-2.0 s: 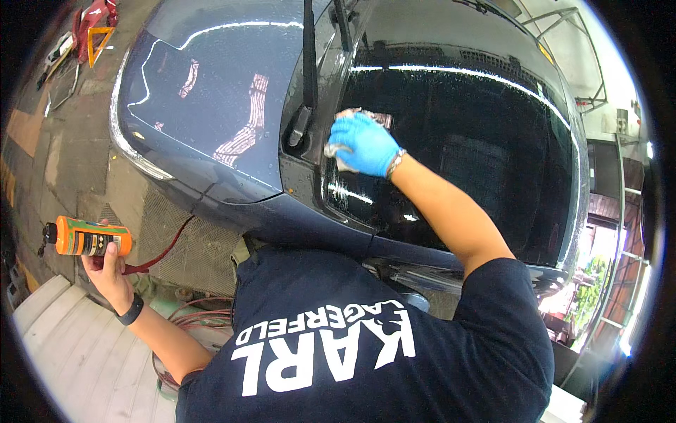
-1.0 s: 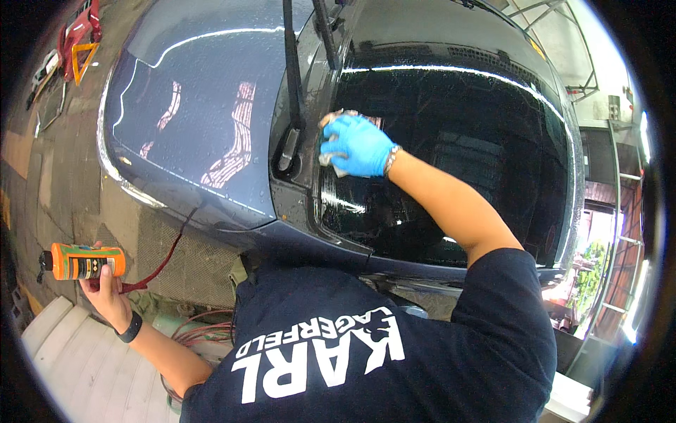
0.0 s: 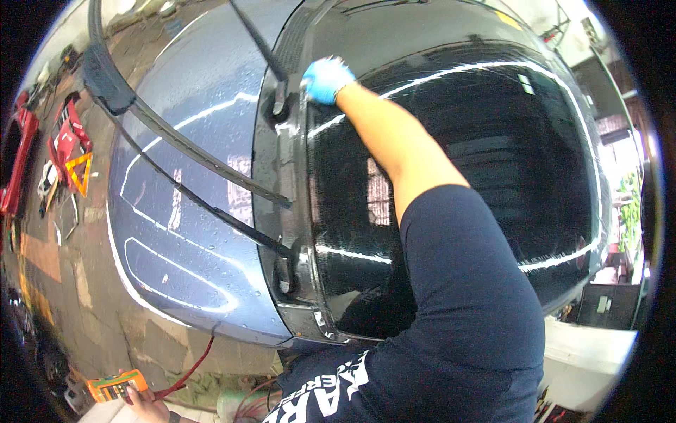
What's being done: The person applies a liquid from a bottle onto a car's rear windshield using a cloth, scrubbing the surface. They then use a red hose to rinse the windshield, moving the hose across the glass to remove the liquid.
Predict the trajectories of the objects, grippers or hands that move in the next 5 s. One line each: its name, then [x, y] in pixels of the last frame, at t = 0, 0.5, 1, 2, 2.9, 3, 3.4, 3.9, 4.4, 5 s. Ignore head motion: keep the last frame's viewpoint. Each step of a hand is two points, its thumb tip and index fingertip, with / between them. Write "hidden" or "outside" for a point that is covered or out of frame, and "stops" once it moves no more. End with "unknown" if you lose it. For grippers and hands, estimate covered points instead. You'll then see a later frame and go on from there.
orange bottle with black cap: [116, 387] hidden hidden [182, 333] [201, 363] [204, 364] [198, 363] [216, 369] [213, 381] [204, 378]
pink patterned cloth: [319, 74] [311, 231] [464, 256] [569, 252] [507, 253] [546, 252] [522, 249] [406, 261] [540, 206] [541, 162]
red hose: [190, 372] hidden hidden hidden hidden hidden hidden hidden [268, 406] [255, 406]
left hand: [125, 388]/[117, 378] [139, 359]/[124, 349] [192, 390]/[150, 359] [207, 360]/[177, 328] [228, 380]/[195, 348] [228, 382]/[196, 349] [219, 379]/[193, 354] [240, 386]/[213, 356] [234, 392]/[211, 372] [229, 390]/[203, 369]
right hand: [306, 87]/[312, 84] [302, 257]/[306, 249] [430, 275]/[437, 262] [562, 247]/[564, 245] [494, 264]/[502, 263] [526, 256]/[531, 258] [510, 251]/[519, 248] [406, 267]/[414, 255] [517, 208]/[526, 203] [526, 159]/[532, 161]

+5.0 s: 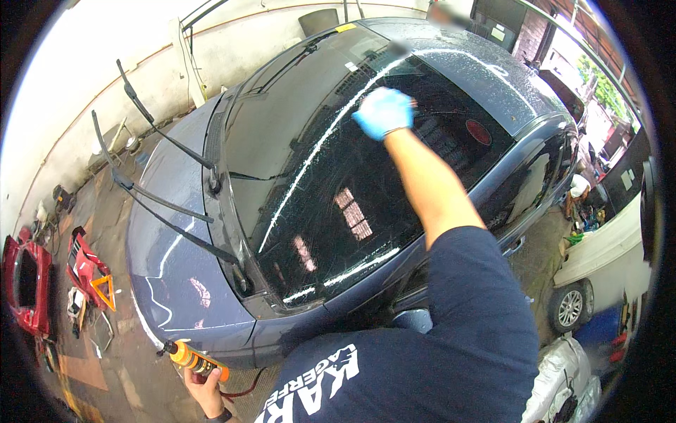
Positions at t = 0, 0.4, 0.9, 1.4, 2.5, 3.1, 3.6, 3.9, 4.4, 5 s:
orange bottle with black cap: [196, 362] [192, 358] [154, 367] [139, 372] [137, 385] [142, 384] [148, 380] [149, 383] [147, 370] [164, 377]
pink patterned cloth: [378, 106] [248, 245] [370, 63] [293, 84] [367, 58] [232, 179] [394, 65] [350, 77] [241, 192] [435, 77]
red hose: [245, 392] [239, 390] [232, 382] [225, 376] [215, 396] [221, 394] [221, 392] [228, 397] [220, 388] [230, 394]
left hand: [217, 372]/[197, 356] [209, 368]/[189, 351] [165, 359]/[153, 355] [149, 371]/[142, 373] [149, 384]/[139, 383] [154, 382]/[142, 379] [160, 378]/[149, 377] [163, 384]/[150, 381] [164, 381]/[151, 377] [180, 383]/[164, 378]
right hand: [361, 114]/[374, 111] [239, 255]/[239, 244] [367, 69]/[377, 68] [289, 88]/[296, 86] [362, 56]/[369, 58] [227, 185]/[231, 179] [383, 60]/[393, 60] [344, 78]/[353, 78] [231, 203]/[235, 197] [416, 70]/[428, 70]

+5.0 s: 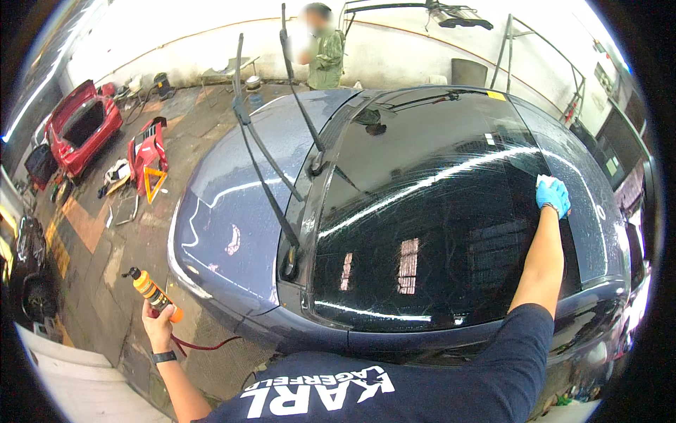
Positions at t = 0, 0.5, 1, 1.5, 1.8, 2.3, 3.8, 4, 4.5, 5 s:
orange bottle with black cap: [156, 296] [161, 314] [168, 305] [174, 303] [182, 301] [174, 308] [175, 320] [186, 304] [174, 306] [173, 313]
pink patterned cloth: [547, 187] [319, 216] [488, 175] [447, 184] [317, 235] [524, 198] [509, 208] [396, 232] [478, 228] [449, 243]
red hose: [205, 348] [208, 360] [210, 357] [209, 358] [205, 352] [203, 357] [207, 371] [212, 355] [209, 357] [194, 357]
left hand: [167, 310]/[155, 296] [178, 324]/[162, 305] [184, 318]/[168, 297] [189, 317]/[176, 298] [198, 316]/[184, 297] [189, 322]/[175, 301] [191, 334]/[177, 312] [198, 323]/[186, 301] [186, 323]/[176, 300] [186, 328]/[176, 305]
right hand: [535, 172]/[544, 177] [316, 216]/[321, 215] [481, 170]/[488, 174] [438, 182]/[447, 184] [315, 233]/[321, 230] [516, 190]/[521, 197] [505, 201]/[512, 205] [384, 234]/[394, 237] [468, 228]/[480, 229] [445, 246]/[444, 242]

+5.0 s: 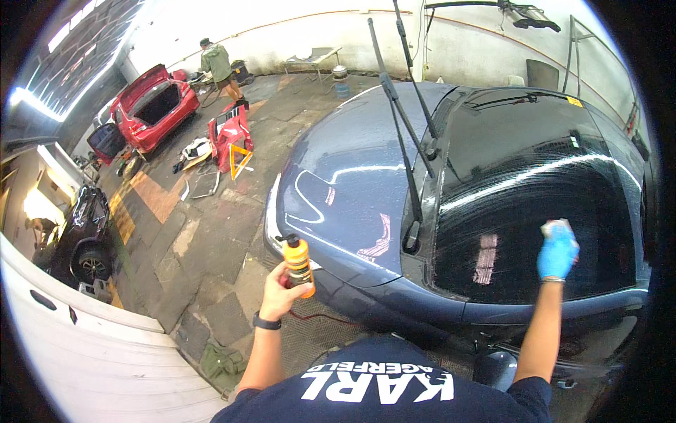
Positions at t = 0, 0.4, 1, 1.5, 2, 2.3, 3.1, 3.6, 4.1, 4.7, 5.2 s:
orange bottle with black cap: [299, 268] [333, 248] [416, 261] [421, 268] [423, 254] [412, 236] [378, 191] [380, 192] [377, 210] [354, 221] [350, 208]
pink patterned cloth: [556, 231] [450, 233] [453, 250] [463, 252] [476, 252] [604, 251] [616, 179] [604, 144] [627, 221] [630, 250] [598, 148]
red hose: [312, 316] [316, 309] [359, 302] [370, 307] [372, 305] [372, 300] hidden hidden hidden hidden hidden
left hand: [312, 284]/[304, 260] [338, 275]/[331, 243] [407, 281]/[406, 257] [412, 283]/[409, 267] [419, 274]/[424, 255] [410, 259]/[416, 233] [388, 210]/[377, 185] [391, 213]/[380, 190] [386, 231]/[379, 206] [367, 241]/[355, 218] [368, 223]/[350, 201]
right hand: [553, 232]/[552, 229] [453, 237]/[450, 229] [474, 246]/[462, 222] [480, 245]/[474, 229] [498, 246]/[492, 228] [620, 253]/[618, 234] [609, 173]/[613, 172] [597, 136]/[600, 142] [622, 214]/[622, 224] [628, 238]/[628, 248] [596, 152]/[599, 156]

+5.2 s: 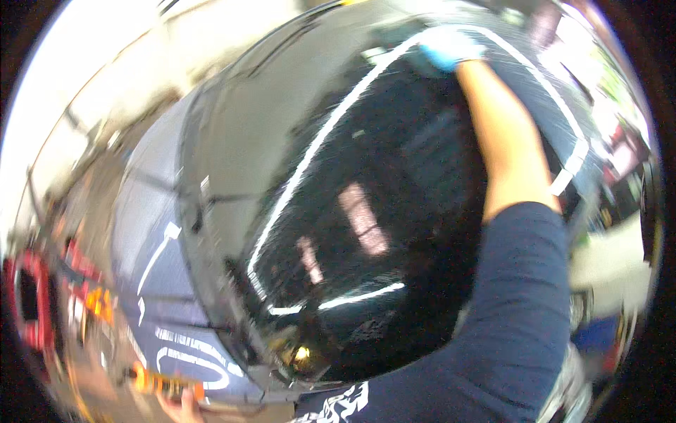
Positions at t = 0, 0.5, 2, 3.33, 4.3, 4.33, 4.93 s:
orange bottle with black cap: [167, 385] [178, 361] [190, 396] [177, 371] [178, 367] [174, 366] [165, 375]
pink patterned cloth: [444, 40] hidden [340, 347] [356, 253] [255, 268] [255, 264] [465, 54]
red hose: hidden [219, 414] hidden [224, 420] [184, 387] [182, 386] [214, 422]
left hand: [189, 386]/[163, 370] [205, 373]/[178, 355] [217, 414]/[190, 394] [197, 383]/[174, 362] [201, 383]/[174, 360] [200, 383]/[173, 362] [187, 382]/[164, 368]

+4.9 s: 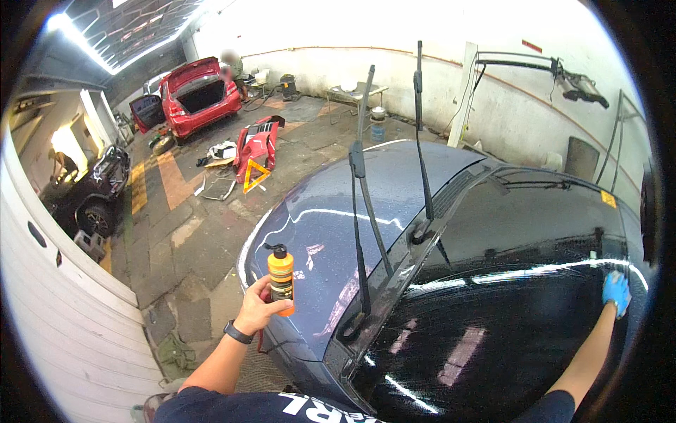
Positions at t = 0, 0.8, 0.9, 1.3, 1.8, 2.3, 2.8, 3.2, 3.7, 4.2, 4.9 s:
orange bottle with black cap: [281, 281] [275, 287] [285, 283] [287, 273] [268, 287] [283, 287] [292, 288] [284, 291] [280, 288] [287, 295] [271, 294]
pink patterned cloth: [615, 282] [457, 247] [505, 244] [612, 264] [461, 220] [558, 244] [598, 261] [485, 208] [498, 236] [610, 302] [438, 245]
red hose: [260, 341] [262, 354] [266, 348] [273, 335] [274, 341] [262, 339] [276, 300] [271, 302] [265, 301] [271, 306] hidden
left hand: [291, 304]/[285, 278] [293, 306]/[285, 279] [295, 306]/[289, 279] [292, 296]/[285, 273] [282, 307]/[272, 282] [293, 308]/[287, 285] [300, 309]/[295, 286] [295, 308]/[287, 289] [287, 311]/[280, 288] [294, 315]/[292, 291] [279, 316]/[274, 293]
right hand: [612, 274]/[621, 274] [451, 252]/[455, 251] [498, 246]/[501, 251] [602, 256]/[607, 255] [445, 221]/[456, 214] [552, 238]/[556, 246] [593, 251]/[601, 255] [477, 210]/[483, 211] [487, 238]/[495, 239] [607, 291]/[612, 296] [422, 247]/[437, 236]

